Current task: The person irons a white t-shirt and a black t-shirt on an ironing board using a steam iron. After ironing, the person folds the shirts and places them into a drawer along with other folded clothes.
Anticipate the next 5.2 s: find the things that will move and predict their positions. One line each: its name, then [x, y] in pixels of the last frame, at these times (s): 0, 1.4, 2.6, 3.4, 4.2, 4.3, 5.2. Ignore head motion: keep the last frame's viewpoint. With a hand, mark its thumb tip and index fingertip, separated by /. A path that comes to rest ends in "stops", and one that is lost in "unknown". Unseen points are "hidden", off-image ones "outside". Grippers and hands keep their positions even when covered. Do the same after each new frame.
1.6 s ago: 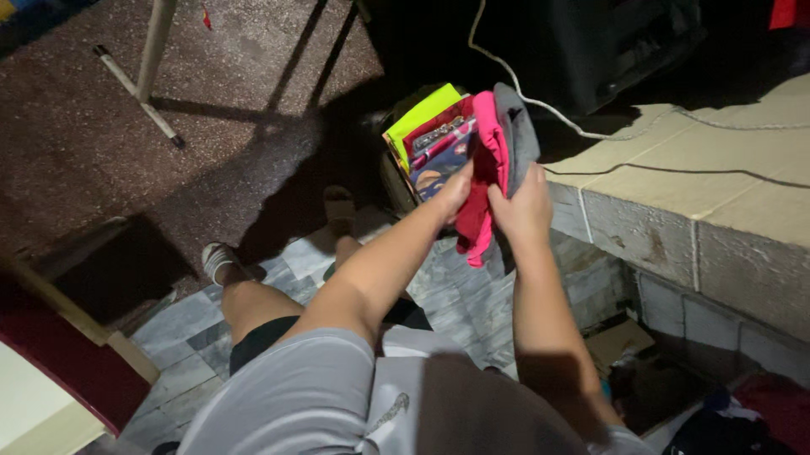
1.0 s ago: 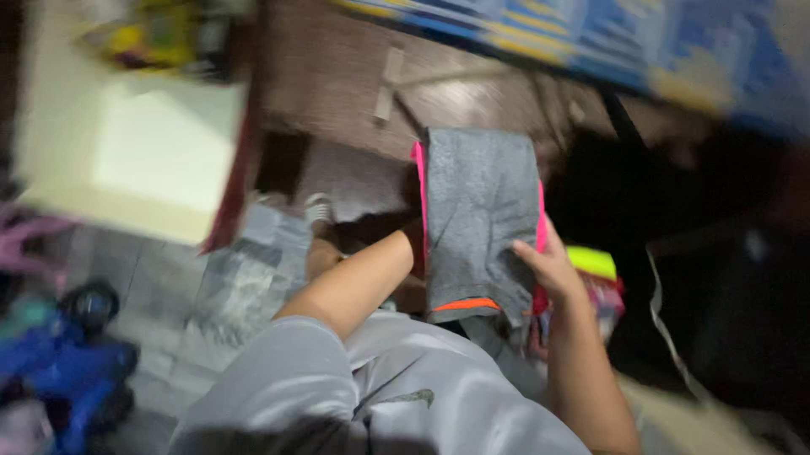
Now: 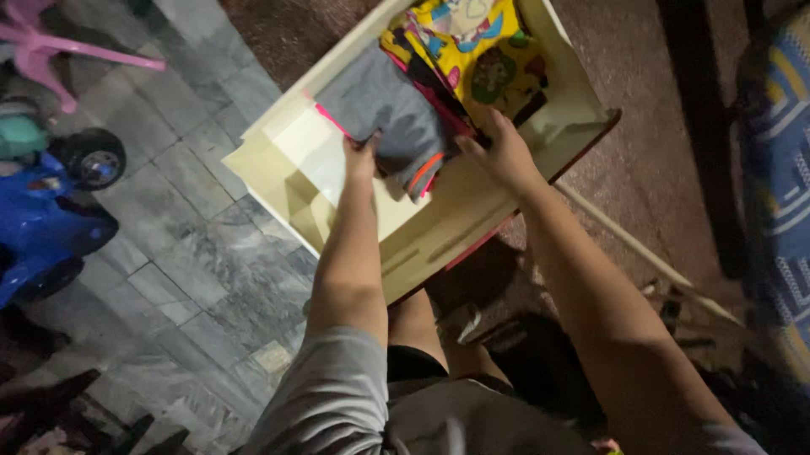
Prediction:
stack of folded gray, pink and red clothes: [386, 120] hidden hidden [381, 87] [381, 87] [381, 87] hidden
stack of folded navy-print, pink and neon clothes: hidden outside outside outside [462, 249] [440, 213] [397, 106]
left hand: [379, 129]/[354, 120] outside/[583, 440] outside outside [448, 281]/[447, 265] [423, 246]/[420, 230] [415, 127]/[350, 108]
right hand: [463, 145]/[486, 109] outside outside outside [542, 263]/[522, 236] [508, 235]/[494, 194] [533, 212]/[537, 192]

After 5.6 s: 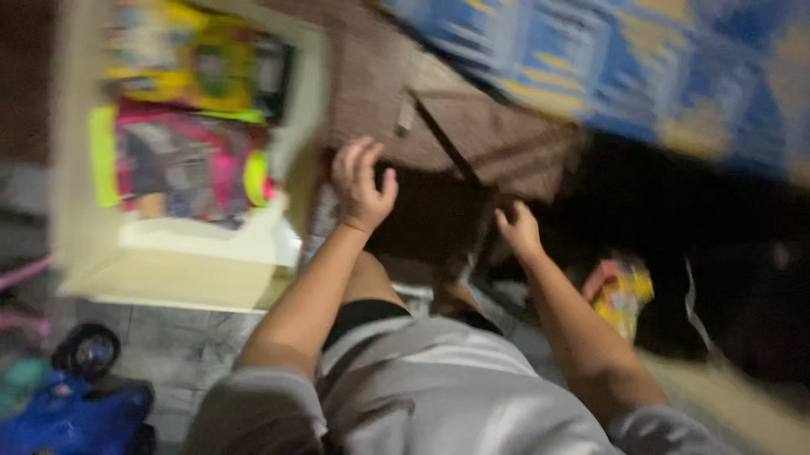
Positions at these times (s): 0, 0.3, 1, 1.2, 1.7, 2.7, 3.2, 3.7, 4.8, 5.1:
folded yellow cartoon-print clothes: [623, 297] [623, 297] [607, 313] [607, 313] [609, 311] [375, 340] [232, 338] [158, 250] [18, 191] outside
folded red Superman shirt: [599, 278] [599, 278] [577, 271] [575, 270] [571, 265] [394, 334] [206, 407] [177, 358] [156, 275] [174, 259]
stack of folded clothes with gray bear-print top: hidden hidden [650, 298] [648, 298] [603, 292] [347, 259] [117, 299] outside outside [16, 244]
left hand: [388, 171]/[375, 146] [565, 278]/[581, 255] [602, 311]/[575, 288] [604, 310]/[579, 291] [606, 308]/[600, 304] [314, 366]/[349, 310] [162, 394]/[184, 344] [94, 289]/[113, 253] [78, 325]/[107, 313] [102, 339]/[131, 324]
right hand: [498, 211]/[502, 197] [613, 302]/[623, 295] [627, 342]/[597, 336] [622, 343]/[597, 330] [625, 345]/[603, 329] [447, 307]/[428, 260] [281, 284]/[287, 227] [154, 162]/[110, 76] outside outside

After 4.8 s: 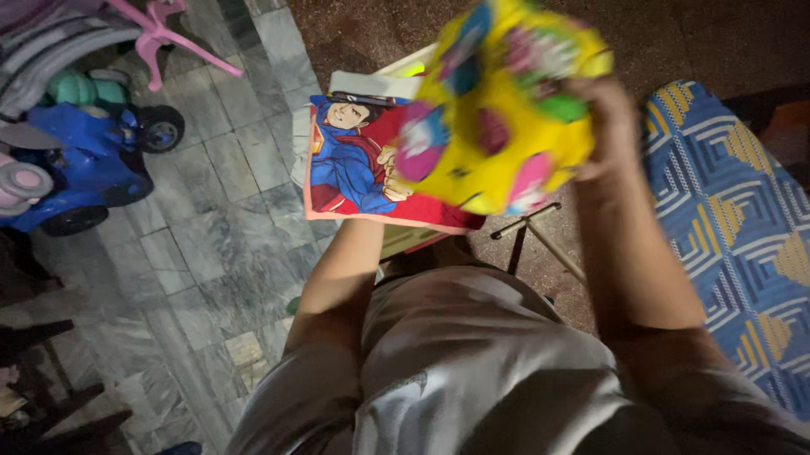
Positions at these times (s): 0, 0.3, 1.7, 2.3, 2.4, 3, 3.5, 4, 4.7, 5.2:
folded yellow cartoon-print clothes: [500, 111] [618, 64] [482, 82] stops
folded red Superman shirt: [380, 171] [392, 172] [366, 193] [413, 225] [419, 229] [426, 227] [435, 237] [495, 224] [430, 98] [421, 128]
stack of folded clothes with gray bear-print top: [361, 88] [386, 95] [325, 116] [313, 161] [315, 163] [334, 152] [338, 161] [286, 197] [230, 182] [292, 184]
left hand: [361, 159]/[370, 167] [347, 174]/[356, 182] [344, 176]/[350, 176] [390, 172]/[384, 160] [396, 158]/[389, 142] [405, 169]/[404, 154] [393, 171]/[408, 157] [268, 171]/[302, 149] [207, 165]/[245, 128] [243, 181]/[279, 144]
right hand: [573, 89]/[552, 53] [693, 49]/[676, 22] [400, 174]/[395, 118] [362, 208]/[327, 193] [352, 207]/[330, 205] [359, 211]/[330, 199] [384, 219]/[373, 208] [510, 228]/[514, 207] [462, 142]/[454, 132] [457, 157]/[464, 161]

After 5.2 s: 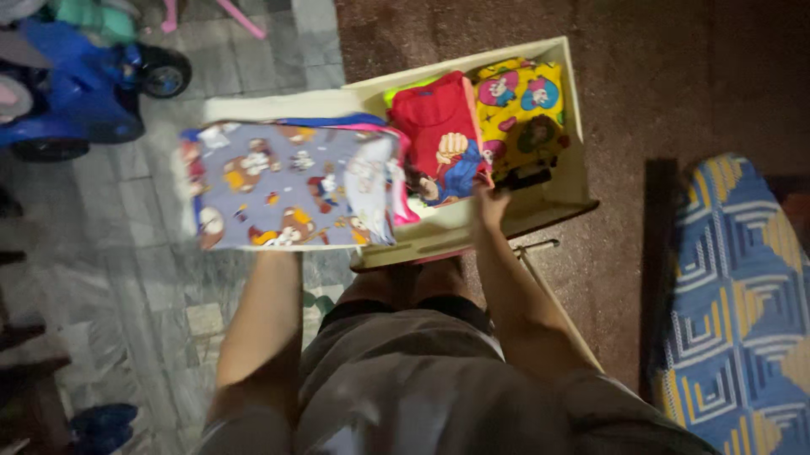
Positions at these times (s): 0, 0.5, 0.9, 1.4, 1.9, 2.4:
stack of folded clothes with gray bear-print top: [294, 179] [373, 211] [369, 184] [386, 148] [371, 137] [375, 153]
left hand: [239, 165]/[290, 131] [330, 175]/[374, 171] [357, 187]/[331, 160] [372, 148]/[334, 126] [365, 147]/[342, 120] [347, 174]/[334, 163]
right hand: [473, 181]/[479, 186] [423, 188]/[410, 189] [395, 172]/[399, 169] [398, 153]/[399, 140] [389, 171]/[378, 146] [359, 165]/[357, 132]

